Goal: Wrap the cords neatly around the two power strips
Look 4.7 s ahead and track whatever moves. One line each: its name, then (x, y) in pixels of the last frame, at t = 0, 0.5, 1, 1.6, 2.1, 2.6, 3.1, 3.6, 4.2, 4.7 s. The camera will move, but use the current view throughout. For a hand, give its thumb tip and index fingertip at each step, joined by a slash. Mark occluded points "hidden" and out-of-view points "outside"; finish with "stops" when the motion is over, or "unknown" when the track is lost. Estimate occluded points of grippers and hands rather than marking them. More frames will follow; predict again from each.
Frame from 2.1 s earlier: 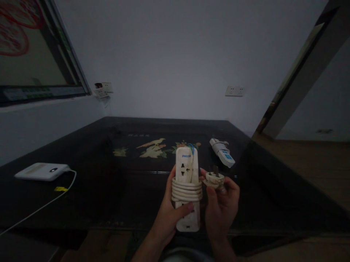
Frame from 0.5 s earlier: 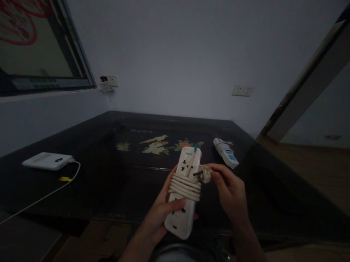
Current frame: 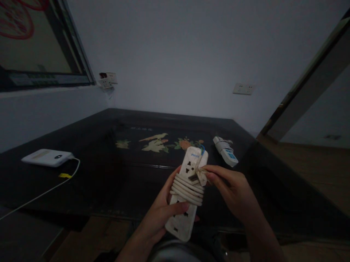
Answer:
white Philips power strip with wrapped cord: (186, 193) (188, 193) (184, 189) (179, 178) (181, 179) (179, 180) (177, 178) (181, 182) (178, 180) (176, 178)
left hand: (191, 206)/(179, 168) (194, 207)/(181, 169) (189, 199)/(176, 167) (186, 188)/(169, 161) (187, 188)/(171, 160) (185, 188)/(169, 160) (184, 187)/(166, 161) (187, 195)/(169, 162) (184, 187)/(166, 163) (183, 185)/(165, 161)
right hand: (207, 173)/(198, 171) (202, 178)/(193, 177) (195, 169)/(190, 168) (192, 164)/(187, 160) (193, 162)/(185, 160) (195, 163)/(188, 157) (192, 168)/(192, 149) (209, 169)/(202, 143) (197, 162)/(197, 148) (189, 164)/(190, 148)

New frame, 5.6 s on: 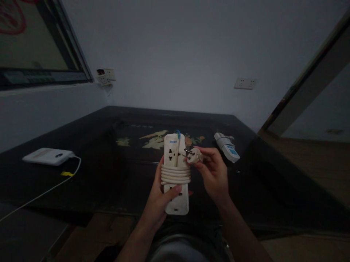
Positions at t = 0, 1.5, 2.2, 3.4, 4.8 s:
white Philips power strip with wrapped cord: (176, 174) (172, 174) (172, 173) (171, 174) (170, 169)
left hand: (183, 184)/(165, 158) (176, 189)/(165, 155) (176, 185)/(164, 154) (176, 186)/(164, 154) (176, 180)/(163, 153)
right hand: (192, 160)/(193, 149) (176, 162)/(175, 163) (176, 159)/(170, 158) (181, 154)/(172, 156) (180, 162)/(174, 149)

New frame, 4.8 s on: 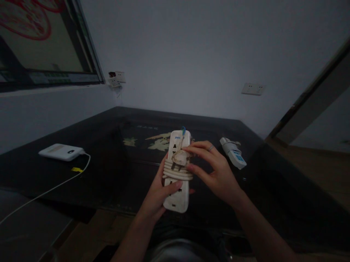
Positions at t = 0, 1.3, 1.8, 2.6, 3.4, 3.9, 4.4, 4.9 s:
white Philips power strip with wrapped cord: (178, 171) (181, 175) (180, 171) (183, 173) (191, 173) (203, 165) (218, 149) (221, 150)
left hand: (183, 182)/(170, 154) (186, 182)/(174, 158) (190, 184)/(172, 154) (194, 187)/(173, 155) (192, 181)/(180, 158) (197, 163)/(190, 152) (218, 154)/(214, 146) (220, 157)/(217, 149)
right hand: (188, 164)/(183, 151) (197, 166)/(187, 155) (196, 165)/(190, 148) (177, 179)/(187, 156) (203, 180)/(214, 159) (207, 185)/(204, 181) (220, 160)/(221, 160) (221, 158)/(222, 159)

